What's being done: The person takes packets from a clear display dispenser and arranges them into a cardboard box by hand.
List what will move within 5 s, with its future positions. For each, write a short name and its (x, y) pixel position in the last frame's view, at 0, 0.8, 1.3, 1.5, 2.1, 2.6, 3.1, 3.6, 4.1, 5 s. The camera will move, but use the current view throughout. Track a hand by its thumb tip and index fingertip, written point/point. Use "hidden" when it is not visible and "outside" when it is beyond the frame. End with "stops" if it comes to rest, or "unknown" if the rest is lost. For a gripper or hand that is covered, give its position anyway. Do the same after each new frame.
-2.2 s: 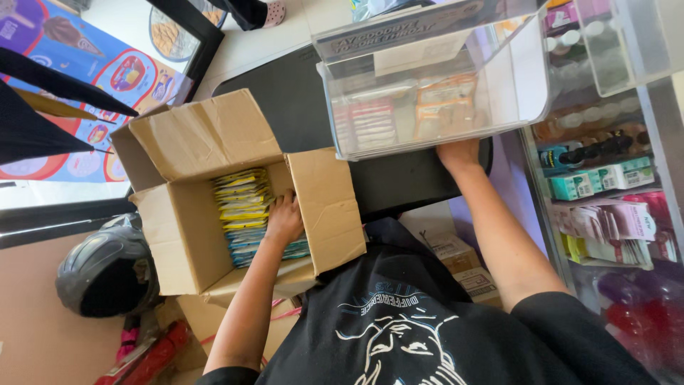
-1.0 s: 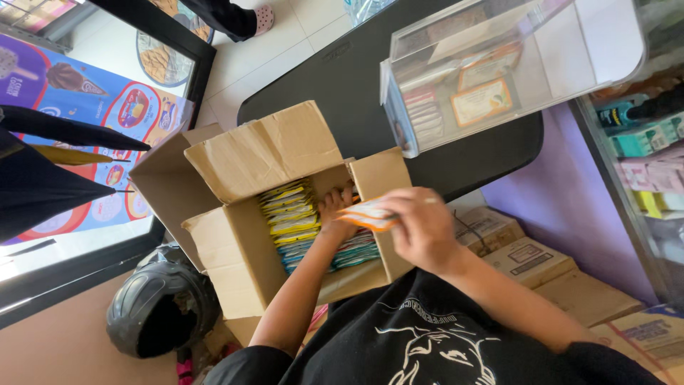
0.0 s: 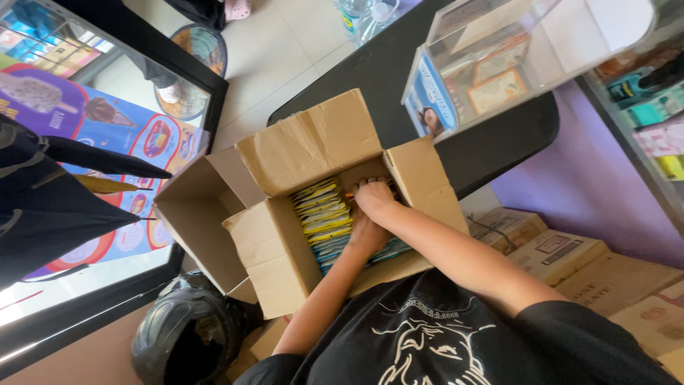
orange and white packets: (500, 58) (500, 58) (500, 58) (500, 58) (500, 58) (677, 93) (669, 101) (641, 129) (635, 142) (382, 190)
left hand: (393, 222)/(384, 196) (362, 195)/(365, 177) (370, 204)/(360, 197) (368, 207)/(361, 191) (373, 210)/(367, 190) (373, 218)/(367, 197) (374, 219)/(367, 198) (375, 217)/(368, 196) (372, 216)/(366, 193) (363, 212)/(348, 197)
right hand: (357, 195)/(360, 190) (377, 219)/(376, 207) (505, 152)/(509, 128) (504, 155)/(515, 131) (509, 150)/(511, 129) (516, 127)/(525, 97) (515, 131)/(526, 101) (517, 135)/(525, 120) (514, 160)/(522, 141) (388, 196)/(392, 189)

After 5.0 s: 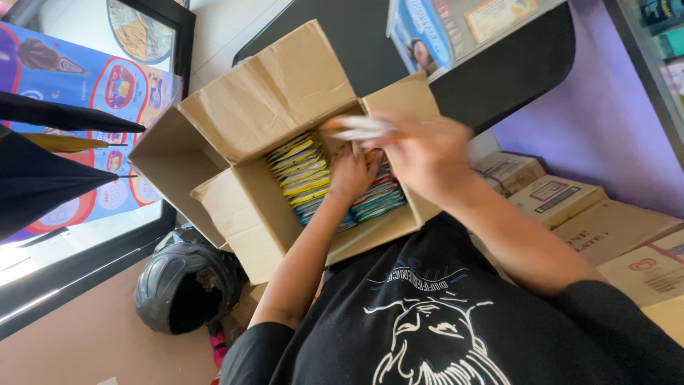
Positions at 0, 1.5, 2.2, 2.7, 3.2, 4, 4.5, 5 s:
orange and white packets: (361, 128) (352, 140) hidden hidden hidden hidden hidden hidden
orange and white packets: (500, 17) (500, 17) (500, 17) (500, 17) (581, 177) (592, 190) (633, 170) (640, 160)
left hand: (376, 157)/(361, 139) (348, 133)/(352, 121) (360, 134)/(355, 125) (361, 139)/(357, 126) (364, 135)/(360, 123) (361, 136)/(357, 124) (365, 131)/(361, 119) (364, 133)/(354, 122)
right hand: (385, 138)/(388, 129) (343, 180)/(346, 160) (536, 111)/(576, 81) (552, 108)/(588, 77) (561, 116)/(573, 112) (533, 120)/(614, 93) (563, 102)/(589, 87) (568, 111)/(590, 89)

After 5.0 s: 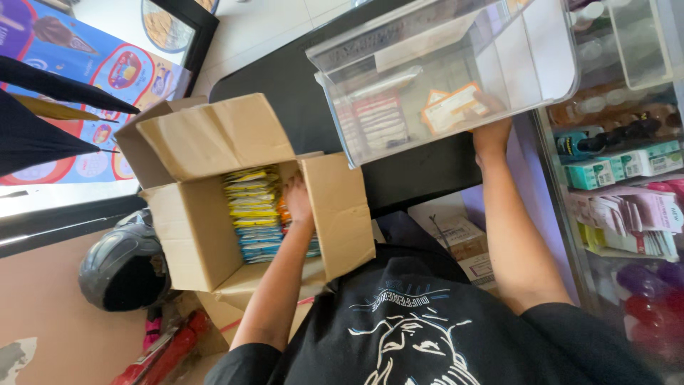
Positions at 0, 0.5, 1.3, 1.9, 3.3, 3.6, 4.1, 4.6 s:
orange and white packets: (455, 109) (447, 110) (295, 225) (288, 192) hidden hidden hidden hidden
purple and white packets: hidden hidden hidden (379, 154) (385, 150) (386, 149) (385, 159) (301, 233)
left hand: (316, 181)/(305, 175) (333, 176)/(325, 173) (328, 189)/(319, 182) (292, 217)/(287, 211) (316, 182)/(307, 160) (317, 181)/(309, 162) (317, 181)/(308, 159) (315, 180)/(306, 165)
right hand: (464, 117)/(472, 97) (463, 116)/(474, 99) (321, 210)/(309, 207) (284, 190)/(292, 180) (375, 162)/(375, 145) (377, 165)/(378, 154) (394, 170)/(390, 161) (319, 236)/(315, 224)

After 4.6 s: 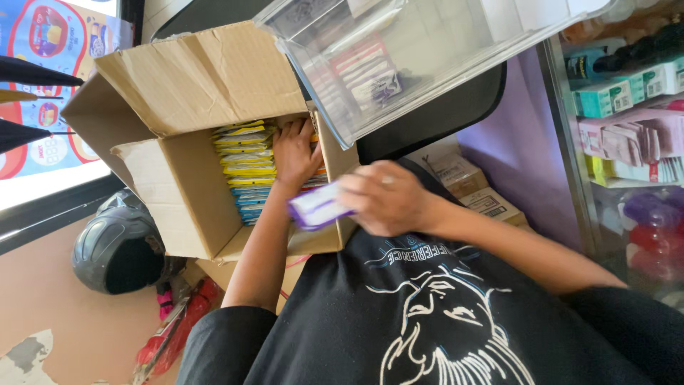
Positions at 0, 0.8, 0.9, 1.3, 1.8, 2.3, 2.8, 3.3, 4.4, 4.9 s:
purple and white packets: (323, 205) (271, 136) (269, 124) hidden hidden hidden hidden hidden hidden hidden
left hand: (326, 138)/(312, 123) (299, 145)/(276, 124) (283, 135)/(269, 120) (293, 82)/(272, 61) (303, 25)/(286, 13) (321, 36)/(301, 20) (342, 45)/(328, 21) (338, 43)/(324, 22) (337, 40)/(324, 19) (338, 37)/(325, 16)
right hand: (346, 207)/(341, 194) (289, 143)/(288, 130) (288, 134)/(286, 119) (285, 85)/(288, 77) (347, 98)/(350, 82) (438, 23)/outside outside outside outside outside

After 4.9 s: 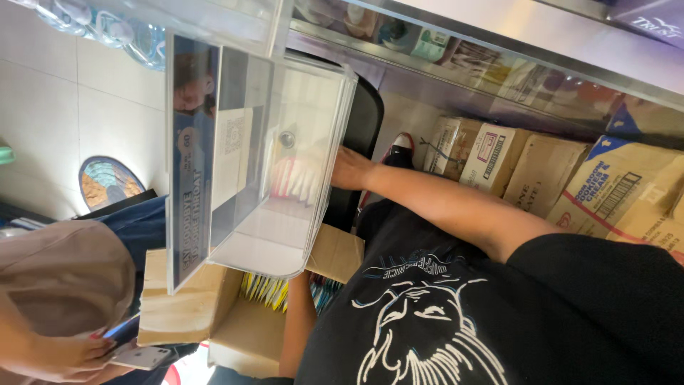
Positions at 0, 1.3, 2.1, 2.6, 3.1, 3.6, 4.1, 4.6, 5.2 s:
purple and white packets: hidden (302, 192) (308, 211) (319, 210) (347, 218) (418, 266) (363, 340) (325, 314) (324, 284)
left hand: (305, 230)/(290, 224) (305, 227)/(291, 222) (302, 227)/(287, 225) (298, 226)/(278, 226) (301, 228)/(280, 229) (340, 253)/(320, 256) (366, 269)/(357, 274) (355, 272)/(341, 271) (344, 293)/(332, 287)
right hand: (321, 172)/(303, 162) (313, 180)/(288, 156) (327, 189)/(304, 182) (337, 187)/(329, 181) (377, 196)/(363, 191) (437, 251)/(418, 243) (371, 322)/(357, 321) (334, 291)/(330, 290) (339, 260)/(336, 257)

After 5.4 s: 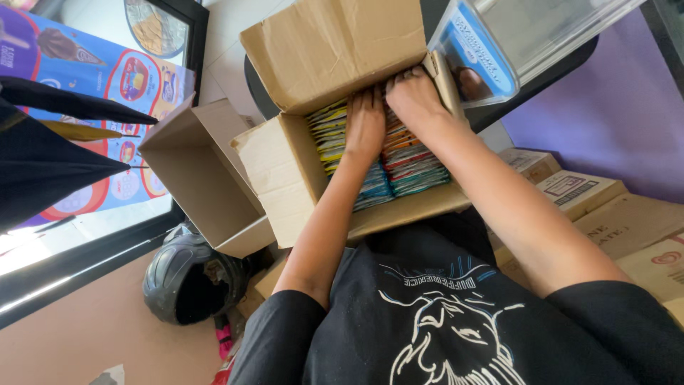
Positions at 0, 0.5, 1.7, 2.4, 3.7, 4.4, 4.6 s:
purple and white packets: (488, 59) (488, 59) (479, 118) (490, 123) (342, 27) (299, 19) (299, 19)
left hand: (378, 108)/(375, 83) (406, 98)/(390, 70) (415, 116)/(418, 83) (421, 108)/(421, 75) (321, 83)/(320, 67) (344, 86)/(344, 68) (339, 88)/(341, 73)
right hand: (398, 93)/(399, 89) (526, 130)/(531, 127) (465, 124)/(516, 101) (489, 123)/(498, 107) (363, 40)/(364, 35) (418, 97)/(431, 107) (419, 81)/(442, 57)

